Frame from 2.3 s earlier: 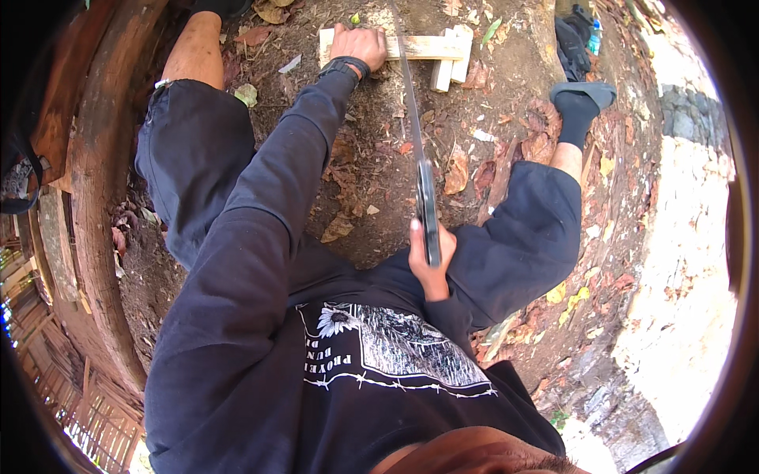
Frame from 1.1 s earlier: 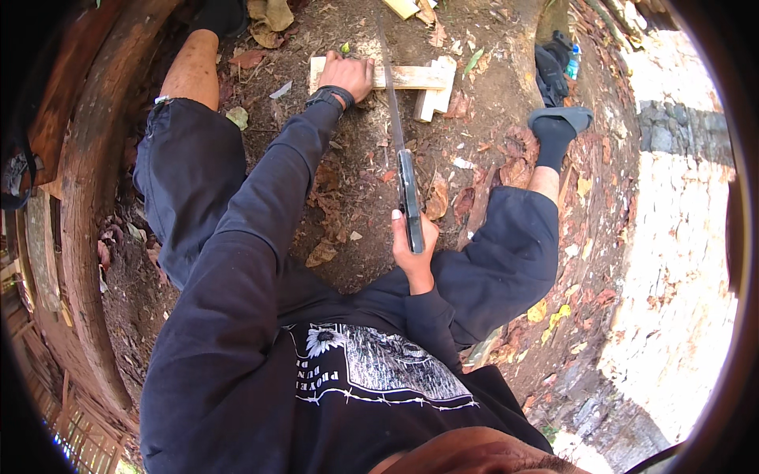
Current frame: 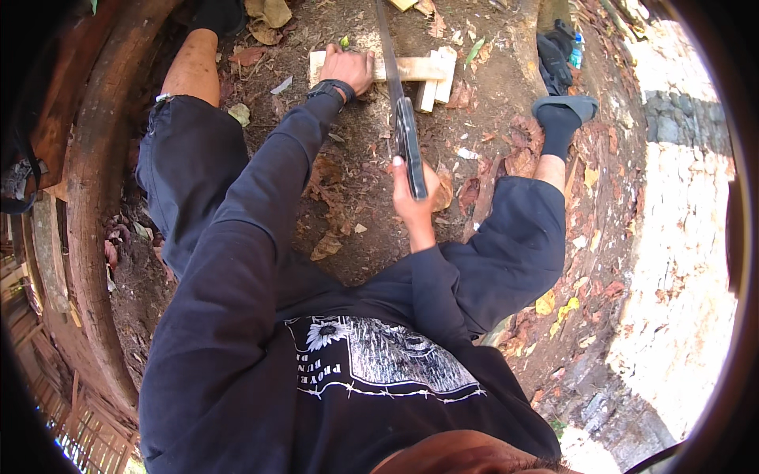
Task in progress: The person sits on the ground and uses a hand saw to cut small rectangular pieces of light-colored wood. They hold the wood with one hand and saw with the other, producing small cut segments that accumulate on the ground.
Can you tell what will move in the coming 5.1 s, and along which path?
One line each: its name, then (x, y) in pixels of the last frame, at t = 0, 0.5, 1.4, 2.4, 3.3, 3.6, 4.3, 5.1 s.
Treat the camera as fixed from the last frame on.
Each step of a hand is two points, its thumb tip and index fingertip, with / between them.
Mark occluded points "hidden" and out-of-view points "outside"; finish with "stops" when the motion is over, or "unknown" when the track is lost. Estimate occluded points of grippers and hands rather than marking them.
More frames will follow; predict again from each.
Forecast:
hand saw with black handle: (400, 101) (403, 147) (397, 137) (521, 158) (524, 153) (506, 151) (484, 144) (473, 146)
long light wooden plank: (385, 69) (384, 73) (384, 67) (375, 64) (381, 73) (383, 85) (376, 78) (378, 70)
left hand: (374, 55)/(361, 67) (375, 56)/(364, 68) (367, 51)/(356, 70) (365, 51)/(352, 65) (375, 71)/(363, 64) (376, 92)/(363, 81) (362, 86)/(357, 69) (365, 54)/(356, 64)
right hand: (396, 161)/(397, 171) (400, 215)/(402, 218) (390, 201)/(393, 204) (503, 218)/(497, 224) (500, 218)/(495, 221) (487, 215)/(483, 218) (470, 213)/(467, 212) (464, 211)/(461, 217)

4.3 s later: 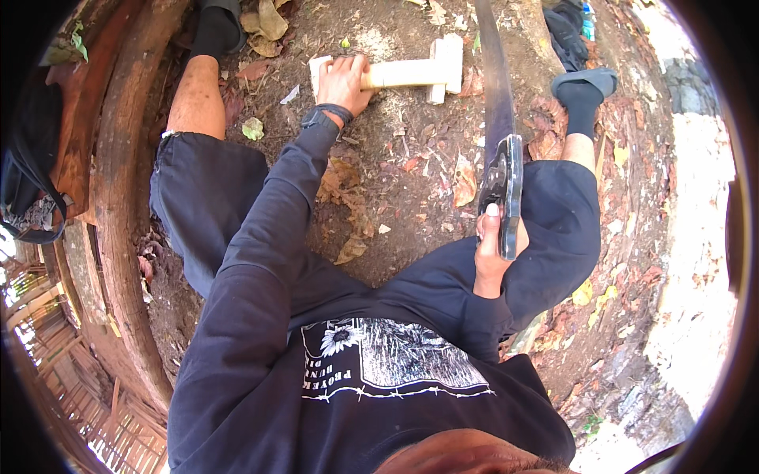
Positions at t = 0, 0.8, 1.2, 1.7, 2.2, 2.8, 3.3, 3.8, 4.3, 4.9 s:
hand saw with black handle: (500, 133) (490, 136) (504, 133) (507, 135) (433, 125) (444, 175) (434, 160) (435, 174) (415, 149) (462, 115)
long light wooden plank: (385, 75) (386, 67) (387, 69) (386, 63) (388, 64) (386, 63) (390, 68) (389, 63) (381, 60) (396, 71)
left hand: (372, 85)/(364, 68) (370, 52)/(364, 63) (376, 55)/(369, 65) (385, 80)/(373, 67) (374, 57)/(368, 62) (371, 56)/(363, 65) (374, 56)/(364, 65) (372, 53)/(362, 64) (361, 50)/(355, 63) (379, 59)/(371, 75)
right hand: (492, 208)/(489, 207) (485, 206)/(483, 212) (496, 205)/(494, 208) (495, 208)/(495, 207) (442, 192)/(444, 195) (451, 242)/(454, 245) (444, 226)/(447, 230) (439, 235)/(441, 233) (421, 211)/(422, 208) (458, 186)/(459, 187)

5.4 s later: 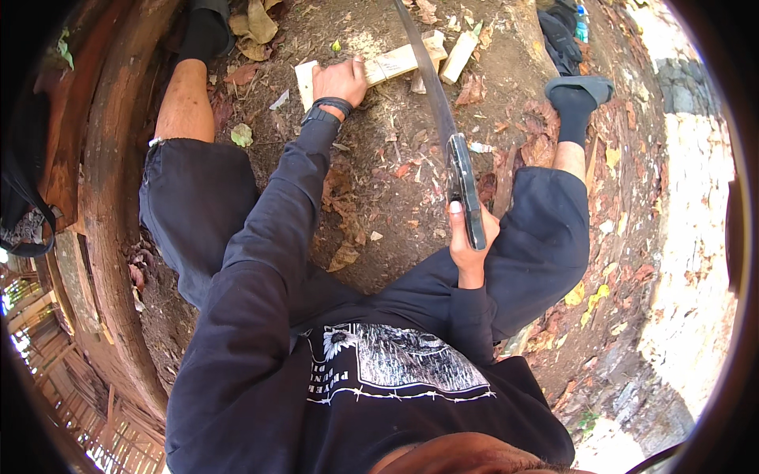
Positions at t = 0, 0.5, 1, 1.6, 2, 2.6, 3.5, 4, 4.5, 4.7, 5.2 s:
hand saw with black handle: (449, 130) (518, 136) (526, 140) (520, 138) (521, 139) (550, 160) (493, 131) (412, 131) (429, 151) (427, 148) (407, 122)
long light wooden plank: (382, 68) (441, 63) (428, 43) (409, 41) (431, 48) (465, 38) (374, 67) (376, 69) stops
small wooden block: (420, 81) (420, 81) (420, 81) (438, 65) (427, 95) stops
left hand: (360, 59)/(353, 73) (442, 97)/(406, 67) (443, 76)/(407, 60) (432, 81)/(397, 64) (450, 84)/(418, 71) (469, 88)/(439, 74) (357, 55)/(350, 57) (356, 57)/(347, 75) (359, 55)/(352, 73) stops
right hand: (456, 202)/(455, 204) (494, 196)/(490, 202) (502, 199)/(494, 208) (493, 199)/(489, 204) (495, 199)/(490, 206) (518, 209)/(515, 214) (475, 199)/(472, 201) (428, 200)/(432, 204) (442, 217)/(444, 218) (441, 215)/(444, 220) (421, 185)/(424, 192)

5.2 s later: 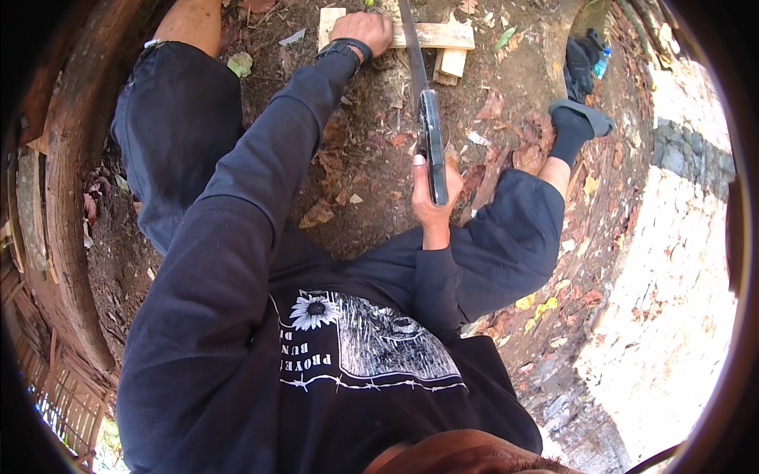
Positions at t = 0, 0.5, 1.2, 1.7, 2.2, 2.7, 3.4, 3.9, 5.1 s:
hand saw with black handle: (422, 92) (435, 127) (421, 94) (423, 132) (434, 149) (429, 158) (434, 158) (441, 136) (448, 149)
long light wooden plank: (403, 36) (399, 22) (399, 32) (396, 25) (407, 26) (401, 38) (397, 32) (407, 18) (404, 25)
left hand: (387, 17)/(373, 30) (381, 11)/(365, 23) (386, 18)/(369, 30) (381, 10)/(364, 26) (398, 30)/(381, 16) (395, 50)/(377, 24) (380, 46)/(380, 21) (389, 28)/(391, 15) (388, 10)/(369, 24)
right hand: (419, 158)/(420, 165) (433, 191)/(434, 202) (414, 162)/(415, 173) (410, 199)/(411, 208) (425, 219)/(428, 225) (421, 235)/(423, 246) (428, 237)/(433, 245) (430, 215)/(433, 212) (442, 236)/(444, 238)

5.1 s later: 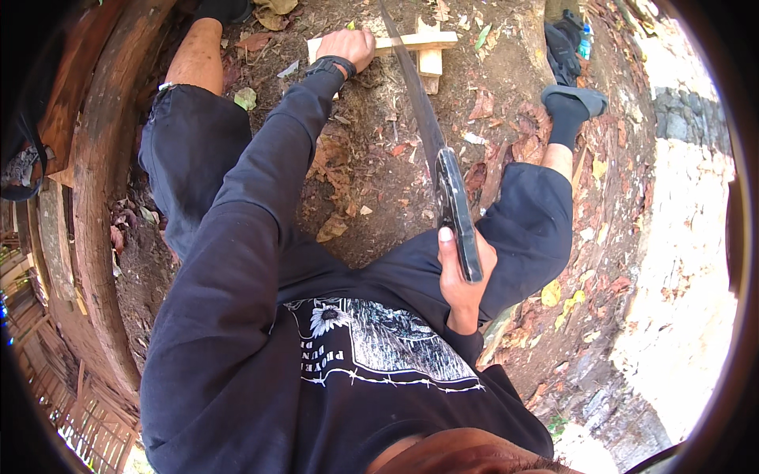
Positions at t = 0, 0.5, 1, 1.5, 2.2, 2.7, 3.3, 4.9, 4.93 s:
hand saw with black handle: (436, 148) (415, 88) (417, 91) (444, 122) (441, 135) (490, 201) (519, 201) (499, 152) (500, 150)
long light wooden plank: (387, 44) (386, 42) (384, 36) (385, 38) (400, 28) (450, 48) (503, 68) (417, 22) (412, 22)
small wooden block: (431, 57) (431, 57) (431, 57) (431, 57) (431, 57) (425, 26) (444, 38) (462, 61) (462, 61)
left hand: (370, 32)/(356, 49) (369, 33)/(355, 48) (368, 34)/(358, 45) (368, 27)/(353, 45) (374, 15)/(370, 27) (417, 29)/(390, 31) (423, 33)/(404, 4) (384, 28)/(387, 15) (378, 30)/(378, 18)
right hand: (442, 230)/(445, 232) (417, 155)/(419, 165) (421, 159)/(425, 171) (462, 191)/(460, 199) (441, 211)/(449, 225) (481, 268)/(492, 281) (504, 279)/(506, 289) (513, 237)/(506, 247) (521, 243)/(512, 251)

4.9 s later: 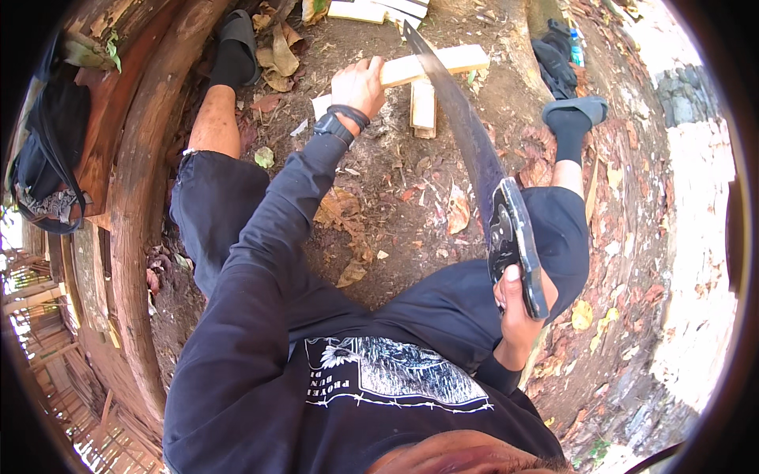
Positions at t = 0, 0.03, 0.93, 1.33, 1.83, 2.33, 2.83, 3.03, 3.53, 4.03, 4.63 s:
hand saw with black handle: (489, 184) (488, 182) (526, 137) (525, 134) (529, 139) (525, 141) (518, 140) (513, 140) (508, 135) (453, 149) (422, 163)
long light wooden plank: (406, 69) (402, 69) (371, 83) (380, 76) (381, 48) (377, 92) (384, 102) (380, 102) (376, 97) (376, 99) (382, 97)
left hand: (377, 79)/(378, 67) (373, 82)/(371, 70) (414, 88)/(414, 86) (416, 101)/(422, 86) (391, 71)/(391, 64) (390, 88)/(393, 88) (381, 111)/(372, 98) (365, 123)/(367, 97) (361, 108)/(360, 95) (373, 115)/(360, 103) (378, 113)/(359, 108)
right hand: (511, 265)/(507, 276) (518, 269)/(512, 279) (534, 223)/(527, 236) (531, 216)/(525, 232) (533, 214)/(526, 224) (530, 215)/(523, 225) (524, 215)/(517, 221) (520, 216)/(514, 220) (514, 215)/(509, 217) (466, 226)/(470, 224) (438, 229)/(442, 235)

